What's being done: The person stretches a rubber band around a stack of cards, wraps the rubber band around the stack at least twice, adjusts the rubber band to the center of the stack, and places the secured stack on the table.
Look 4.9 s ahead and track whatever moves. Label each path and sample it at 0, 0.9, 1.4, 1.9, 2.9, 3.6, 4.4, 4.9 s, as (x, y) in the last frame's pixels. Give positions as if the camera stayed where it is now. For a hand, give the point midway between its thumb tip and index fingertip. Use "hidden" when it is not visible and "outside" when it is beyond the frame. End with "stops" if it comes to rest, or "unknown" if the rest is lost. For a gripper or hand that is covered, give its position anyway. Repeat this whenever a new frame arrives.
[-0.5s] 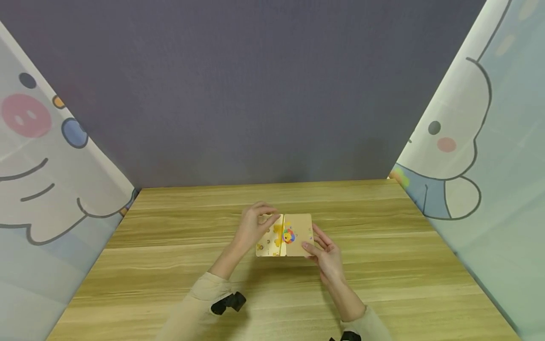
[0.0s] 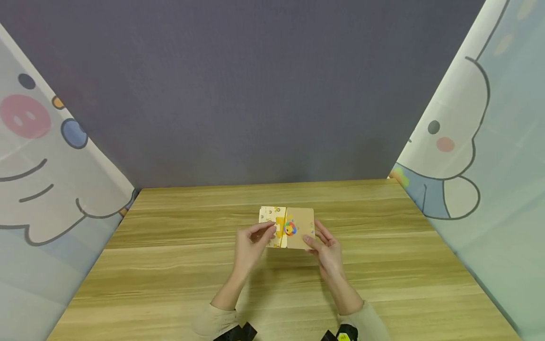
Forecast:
left hand: (273, 231) (276, 252) (281, 251) (283, 253) (292, 257) (270, 251) (262, 238) (262, 232)

